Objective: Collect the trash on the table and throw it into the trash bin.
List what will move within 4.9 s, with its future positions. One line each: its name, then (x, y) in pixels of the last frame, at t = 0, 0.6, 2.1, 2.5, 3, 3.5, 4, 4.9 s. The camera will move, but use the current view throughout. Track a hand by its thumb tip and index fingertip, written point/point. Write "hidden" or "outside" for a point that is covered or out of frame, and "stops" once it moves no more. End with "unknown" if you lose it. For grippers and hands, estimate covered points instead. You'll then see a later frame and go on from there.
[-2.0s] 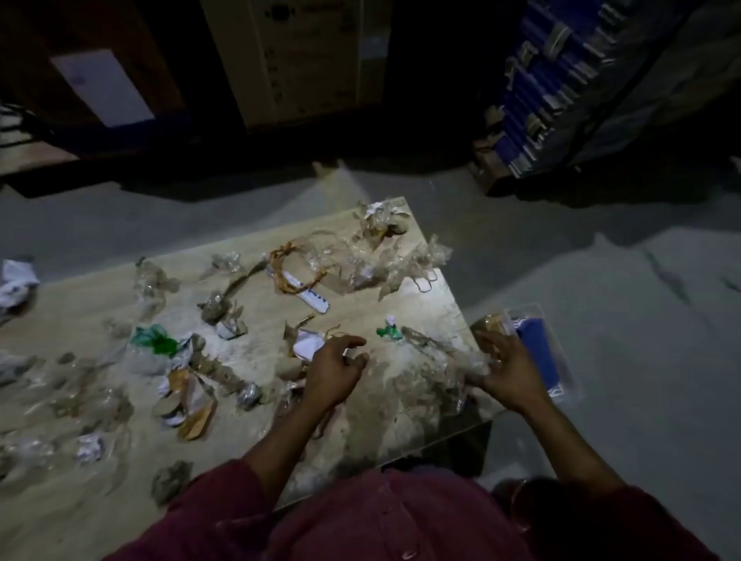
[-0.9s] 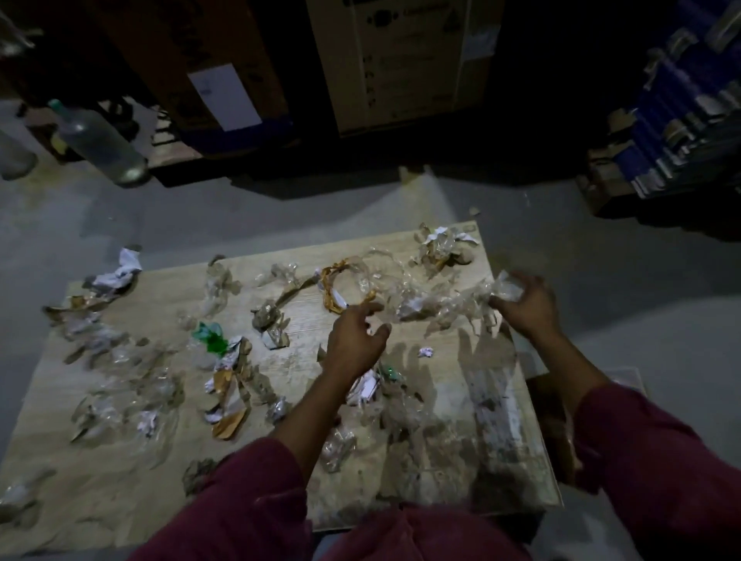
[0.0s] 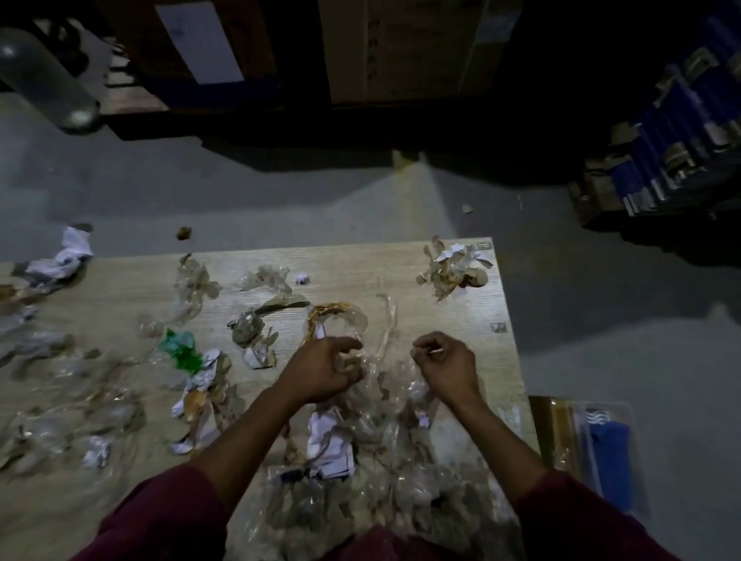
bunch of white paper and clear plastic: (60, 259) (60, 259) (60, 259) (60, 259) (60, 259) (69, 251) (168, 349) (209, 335)
crumpled white paper and tape wad: (456, 267) (447, 270) (395, 339) stops
left hand: (363, 371)/(360, 344) (344, 287)/(314, 252) (149, 346)/(142, 332) (72, 337)/(65, 328) (122, 354)/(132, 334) (47, 270)/(26, 244) (90, 384)/(115, 373) outside
right hand: (415, 354)/(415, 348) (452, 230)/(471, 231) (201, 335)/(218, 310) (132, 313)/(158, 295) (173, 341)/(177, 335) (123, 316)/(108, 275) (146, 343)/(146, 311) (13, 476)/(44, 459)

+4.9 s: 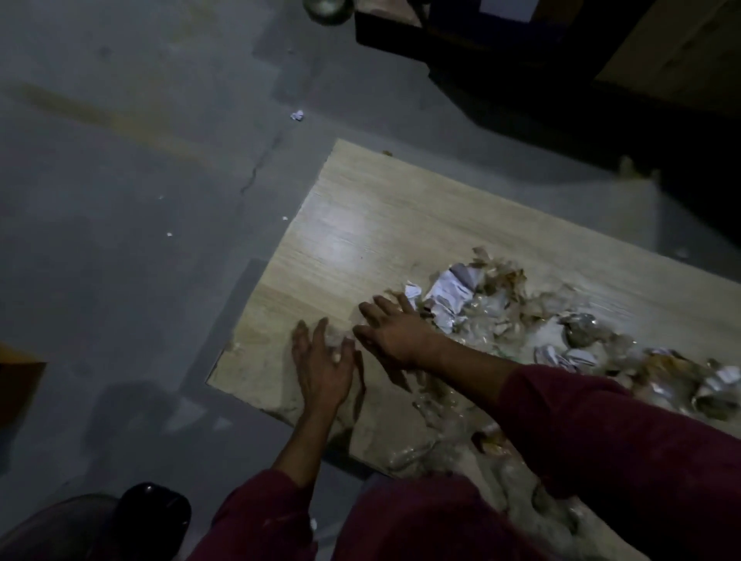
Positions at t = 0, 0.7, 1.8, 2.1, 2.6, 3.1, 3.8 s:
bunch of green wrapper and brown tape scraps: (492, 434) hidden (565, 440) (549, 415) (539, 429) (600, 446) outside
left hand: (347, 337)/(324, 322) (448, 394)/(413, 340) (523, 493)/(529, 383) (531, 487)/(539, 388) (536, 458)/(537, 436) (593, 474)/(589, 446) outside
right hand: (366, 342)/(365, 335) (502, 420)/(500, 376) (585, 504)/(646, 442) (557, 462)/(569, 410) (546, 450)/(553, 443) (608, 464)/(608, 448) outside

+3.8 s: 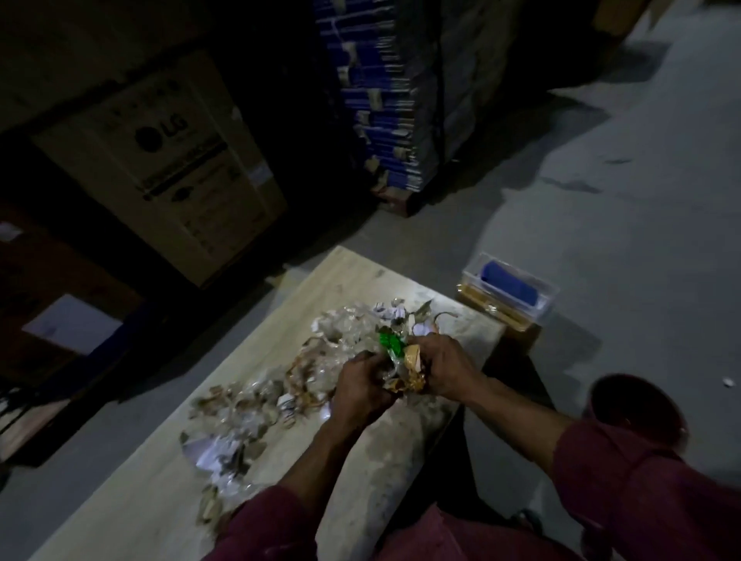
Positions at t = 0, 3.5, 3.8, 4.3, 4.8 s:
bunch of green wrapper and brown tape scraps: (401, 362) (639, 403) (644, 406) (644, 406) hidden
left hand: (404, 387)/(392, 374) (635, 385)/(628, 383) (638, 390)/(632, 390) (735, 289)/(734, 291) (567, 320)/(567, 317)
right hand: (405, 374)/(408, 366) (638, 412)/(653, 406) (667, 436)/(662, 434) outside/(735, 340) (602, 329)/(593, 321)

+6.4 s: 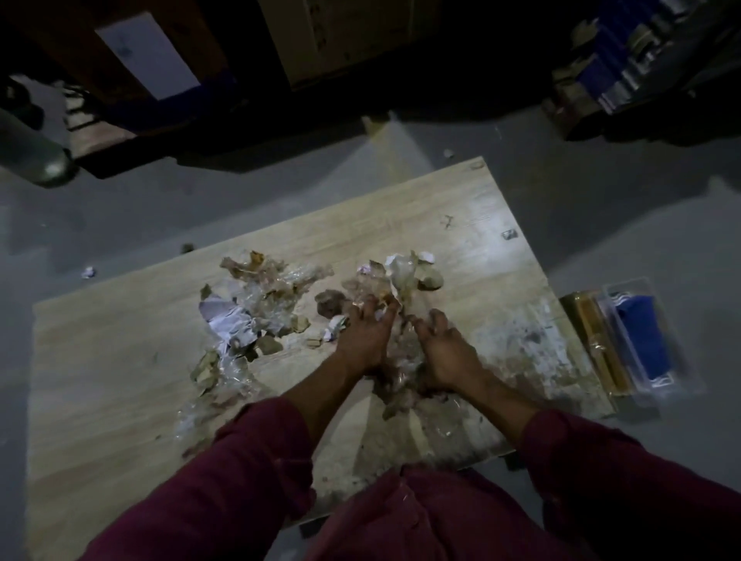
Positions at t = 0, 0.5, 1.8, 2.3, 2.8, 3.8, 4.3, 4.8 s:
bunch of clear plastic with orange strip: (399, 330) (393, 340) outside outside (631, 510) (629, 509) (634, 505) (623, 503)
left hand: (393, 360)/(391, 297) (398, 360)/(390, 344) outside outside (658, 518)/(664, 520) (649, 510)/(650, 497) (638, 491)/(633, 484) (637, 504)/(639, 495)
right hand: (411, 382)/(411, 313) (394, 366)/(402, 348) outside outside (644, 536)/(653, 542) (647, 542)/(645, 540) (640, 527)/(648, 526) (663, 540)/outside

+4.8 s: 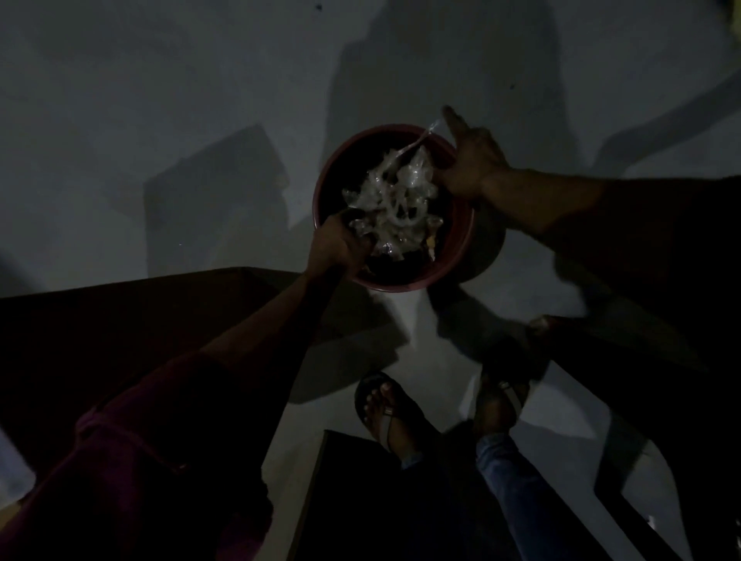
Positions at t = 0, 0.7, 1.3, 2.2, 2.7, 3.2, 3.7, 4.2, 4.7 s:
left hand: (378, 230)/(365, 215) (362, 234)/(351, 238) (393, 270)/(368, 258) unknown
right hand: (425, 173)/(449, 110) (393, 239)/(401, 209) (509, 259)/(476, 248) unknown

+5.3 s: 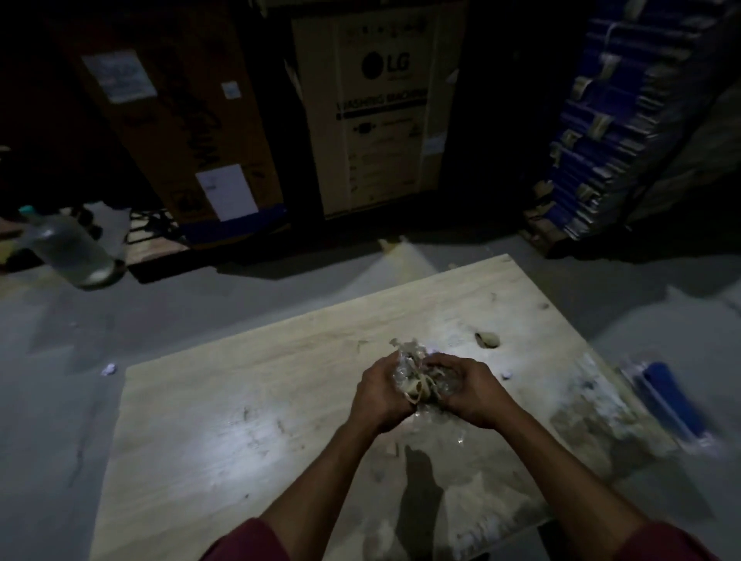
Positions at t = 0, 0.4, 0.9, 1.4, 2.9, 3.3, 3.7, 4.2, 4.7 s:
bunch of white paper and clear plastic: (419, 379) (588, 442) outside outside outside outside outside stops
left hand: (435, 396)/(418, 357) (620, 466)/(610, 426) unknown
right hand: (431, 391)/(421, 365) (617, 464)/(611, 431) outside outside outside outside outside outside outside

